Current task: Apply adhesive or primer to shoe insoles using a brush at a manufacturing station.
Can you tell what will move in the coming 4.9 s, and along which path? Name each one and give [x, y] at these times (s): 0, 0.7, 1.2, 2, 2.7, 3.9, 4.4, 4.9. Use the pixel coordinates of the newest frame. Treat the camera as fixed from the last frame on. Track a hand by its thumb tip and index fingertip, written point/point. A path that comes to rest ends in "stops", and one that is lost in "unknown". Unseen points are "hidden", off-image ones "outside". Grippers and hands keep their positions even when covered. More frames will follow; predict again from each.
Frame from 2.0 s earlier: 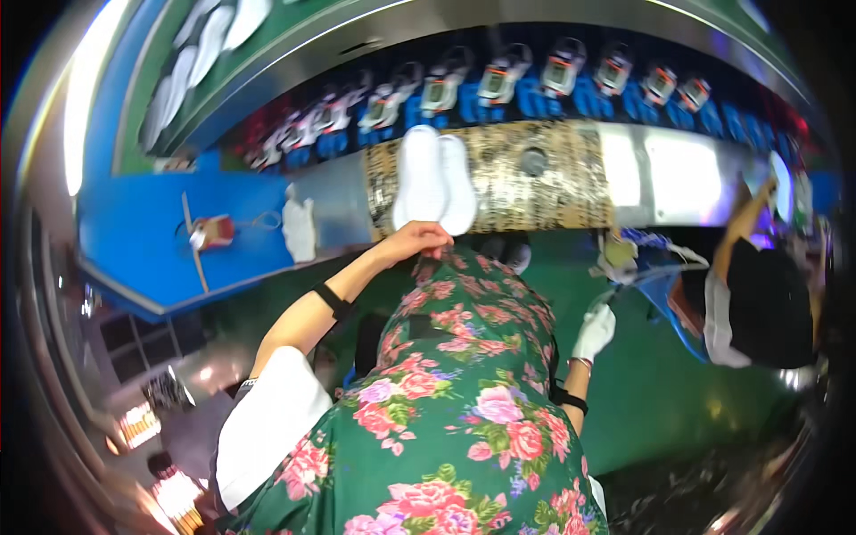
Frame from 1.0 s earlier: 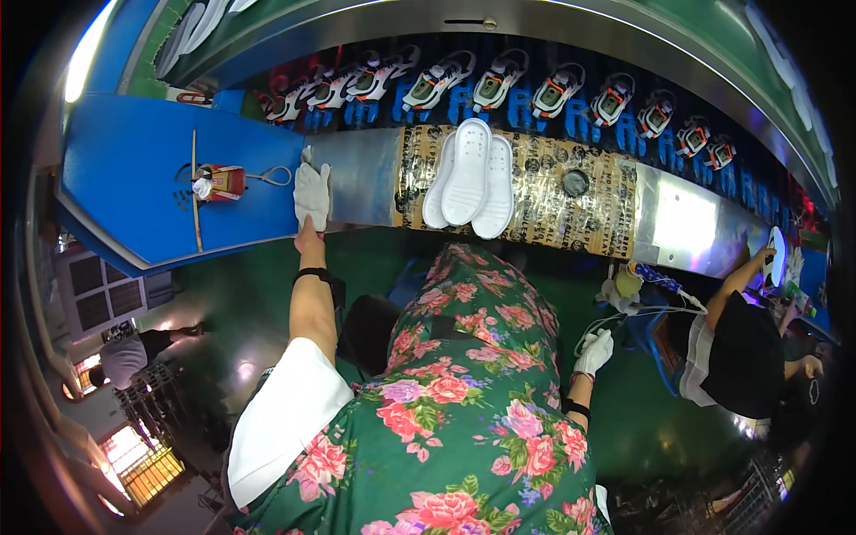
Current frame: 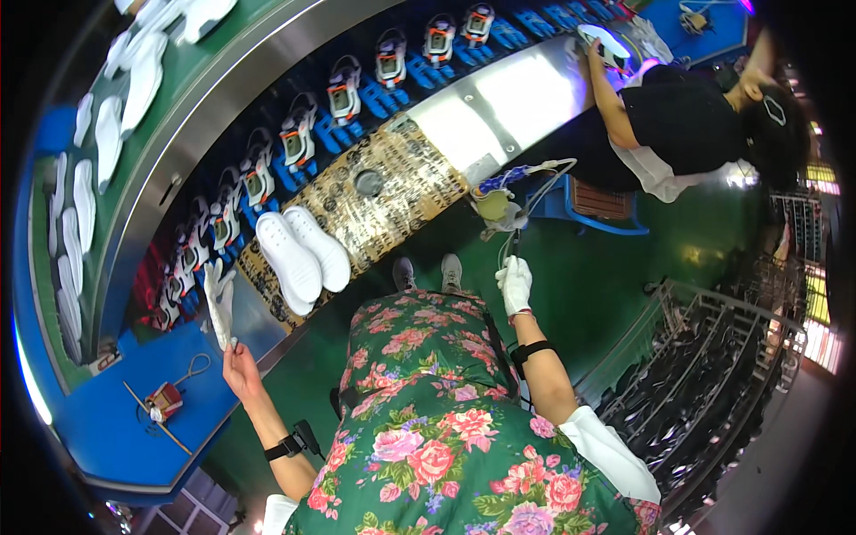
loose white work glove: [219, 305] [385, 244] [447, 241] [474, 243] [464, 249] [475, 265] [482, 267] [486, 272]
left hand: [225, 343]/[224, 337] [333, 261]/[334, 249] [402, 271]/[402, 247] [421, 253]/[427, 240] [413, 252]/[418, 240] [425, 262]/[434, 253] [444, 269]/[450, 257] [453, 267]/[460, 260]

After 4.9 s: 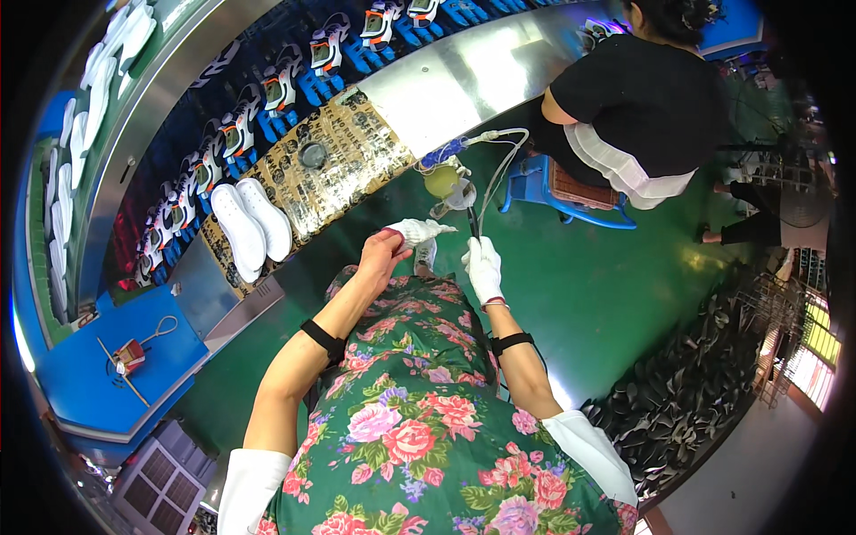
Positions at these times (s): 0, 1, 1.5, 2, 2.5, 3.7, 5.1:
loose white work glove: [416, 231] [427, 230] [447, 203] [419, 190] [377, 194] [375, 197] [369, 198]
black glue brush with feed tube: [473, 223] [478, 231] [447, 225] [391, 230] [357, 228] [364, 229] [357, 220]
yellowish round cup: [441, 179] [441, 179] [441, 179] [443, 181] [445, 184] [460, 196] [442, 231]
left hand: [401, 236]/[409, 229] [419, 226]/[427, 221] [421, 215]/[431, 212] [385, 203]/[396, 205] [348, 215]/[357, 218] [352, 216]/[363, 217] [353, 214]/[364, 217]
right hand: [473, 241]/[469, 249] [478, 248]/[470, 253] [451, 252]/[440, 257] [398, 252]/[387, 264] [431, 200]/[463, 165] [454, 205]/[484, 187] [422, 241]/[435, 218]

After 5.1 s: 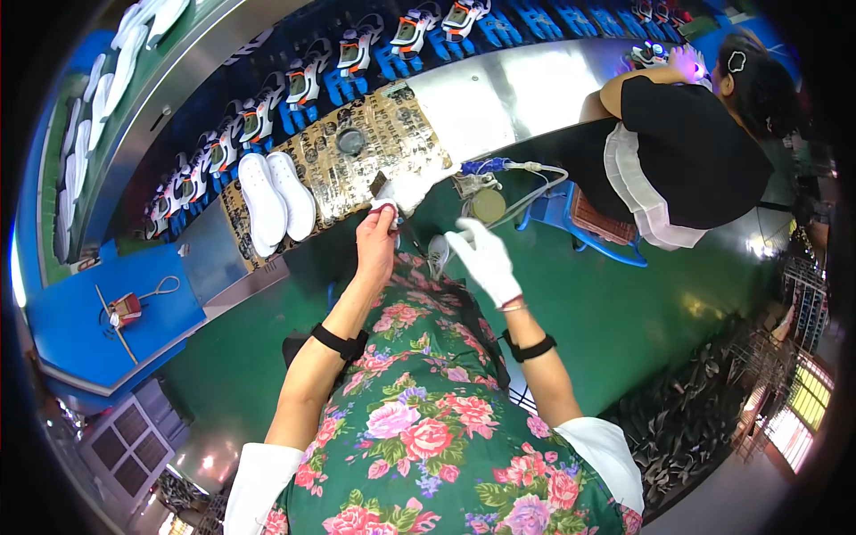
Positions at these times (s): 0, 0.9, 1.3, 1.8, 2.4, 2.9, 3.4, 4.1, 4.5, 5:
loose white work glove: [408, 190] [383, 157] [184, 221] [179, 243] [192, 274] [198, 277] [183, 279] stops
black glue brush with feed tube: [389, 211] [370, 203] [360, 197] [335, 233] [333, 236] [372, 219] [371, 191] [402, 159] [426, 142] [430, 165]
left hand: [386, 205]/[397, 210] [370, 197]/[380, 195] [201, 254]/[198, 242] [191, 271]/[189, 264] [209, 304]/[205, 297] [211, 313]/[209, 309] [216, 255]/[212, 251] [182, 11]/[135, 21] [136, 29]/[105, 52] [115, 69]/[100, 85]
right hand: [451, 240]/[465, 220] [389, 212]/[370, 244] [377, 211]/[360, 236] [350, 249]/[344, 271] [345, 250]/[336, 271] [380, 250]/[366, 265] [376, 213]/[366, 230] [406, 186]/[400, 204] [429, 169]/[421, 186] [435, 189]/[426, 206]

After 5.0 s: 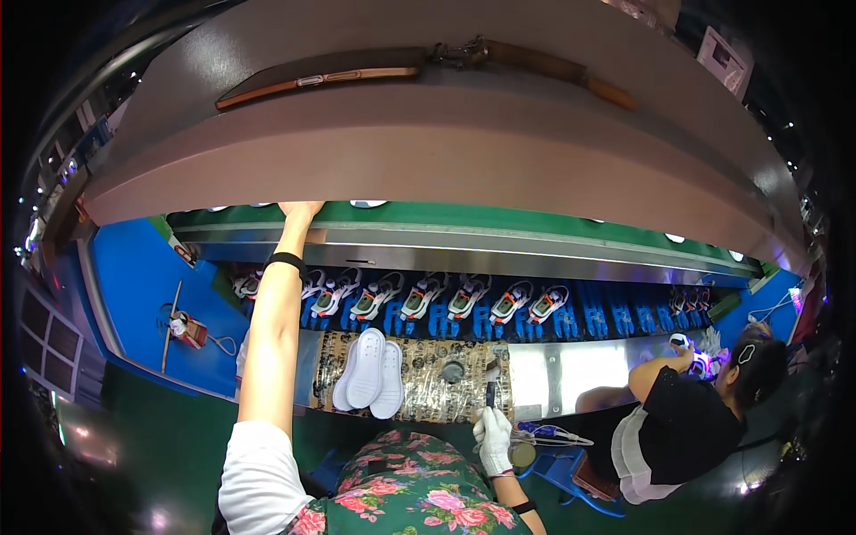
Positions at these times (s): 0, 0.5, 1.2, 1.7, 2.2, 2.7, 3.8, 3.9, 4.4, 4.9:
black glue brush with feed tube: [491, 393] [486, 381] [492, 374] [489, 365] [500, 356] [533, 361] [505, 381] [505, 381] [506, 374] [504, 362]
white shoe sole: hidden hidden hidden [578, 188] [578, 188] [578, 188] [444, 221] [439, 220] [434, 245] [462, 365]
left hand: [330, 175]/[307, 166] [397, 192]/[390, 178] [479, 351]/[483, 344] [491, 379]/[491, 377] [504, 359]/[509, 363] [533, 343]/[530, 348] [420, 248]/[403, 249] [428, 259]/[412, 260] [436, 283]/[405, 257] [450, 378]/[468, 358]
right hand: [488, 407]/[478, 415] [482, 397]/[473, 405] [491, 391]/[478, 398] [491, 389]/[480, 395] [482, 411]/[493, 397] [537, 375]/[537, 360] [496, 378]/[498, 370] [496, 381]/[498, 373] [503, 377]/[506, 367] [508, 372]/[510, 355]

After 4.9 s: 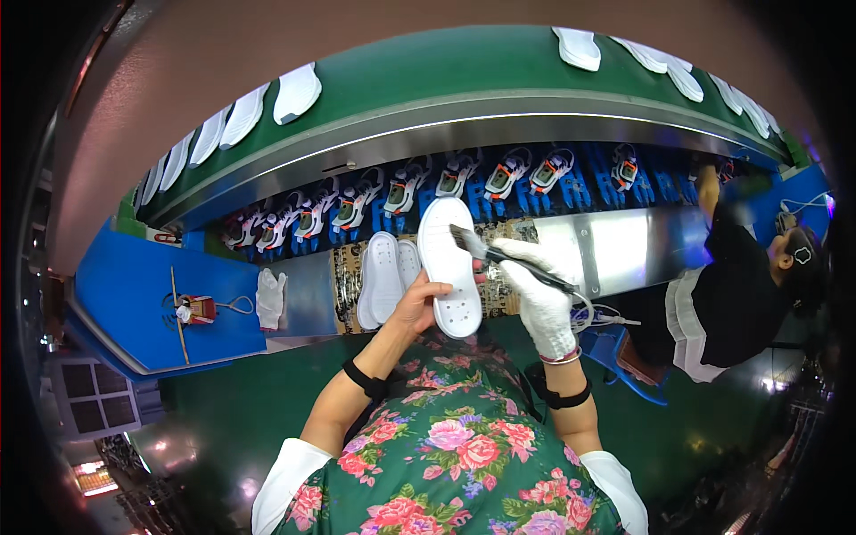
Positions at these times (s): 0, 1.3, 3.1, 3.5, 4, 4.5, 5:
black glue brush with feed tube: [498, 255] [498, 245] [514, 273] [509, 279] [509, 306] [496, 301] [487, 331]
white shoe sole: [449, 266] [478, 271] [480, 258] [482, 238] [476, 224] [500, 239] [507, 264]
left hand: [444, 281]/[463, 253] [430, 251]/[491, 245] [411, 235]/[485, 230] [417, 218]/[499, 223] [409, 195]/[496, 204] [455, 184]/[525, 216] [499, 205]/[531, 251]
right hand: [505, 268]/[504, 246] [501, 289]/[496, 269] [517, 304]/[518, 285] [514, 312]/[512, 298] [509, 323]/[509, 308] [502, 332]/[498, 320] [499, 347]/[493, 336]

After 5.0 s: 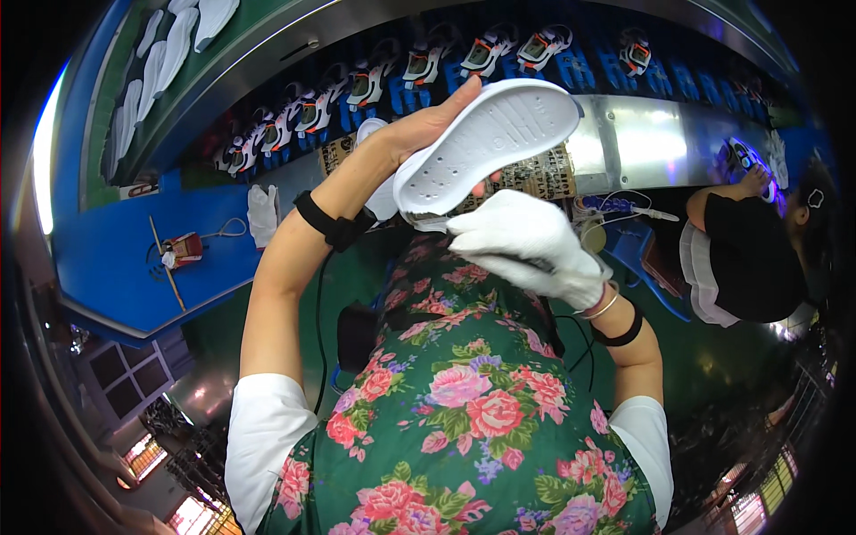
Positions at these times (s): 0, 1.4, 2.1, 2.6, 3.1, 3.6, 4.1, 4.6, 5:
black glue brush with feed tube: [457, 233] [559, 136] [524, 178] [538, 156] [527, 201] [512, 215] [535, 194] [529, 191] [535, 216]
white shoe sole: [481, 144] [510, 156] [495, 143] [487, 115] [482, 96] [498, 92] [514, 89] [532, 86] [528, 82]
left hand: [469, 72]/[522, 130] [464, 146]/[532, 148] [466, 138]/[526, 133] [443, 107]/[525, 104] [438, 94]/[515, 80] unknown
right hand: [477, 254]/[464, 240] [564, 186]/[562, 149] [540, 204]/[541, 179] [542, 197]/[544, 179] [535, 220]/[537, 199] [524, 240]/[523, 225] [542, 221]/[544, 206] [538, 226]/[540, 206] [544, 230]/[543, 209]

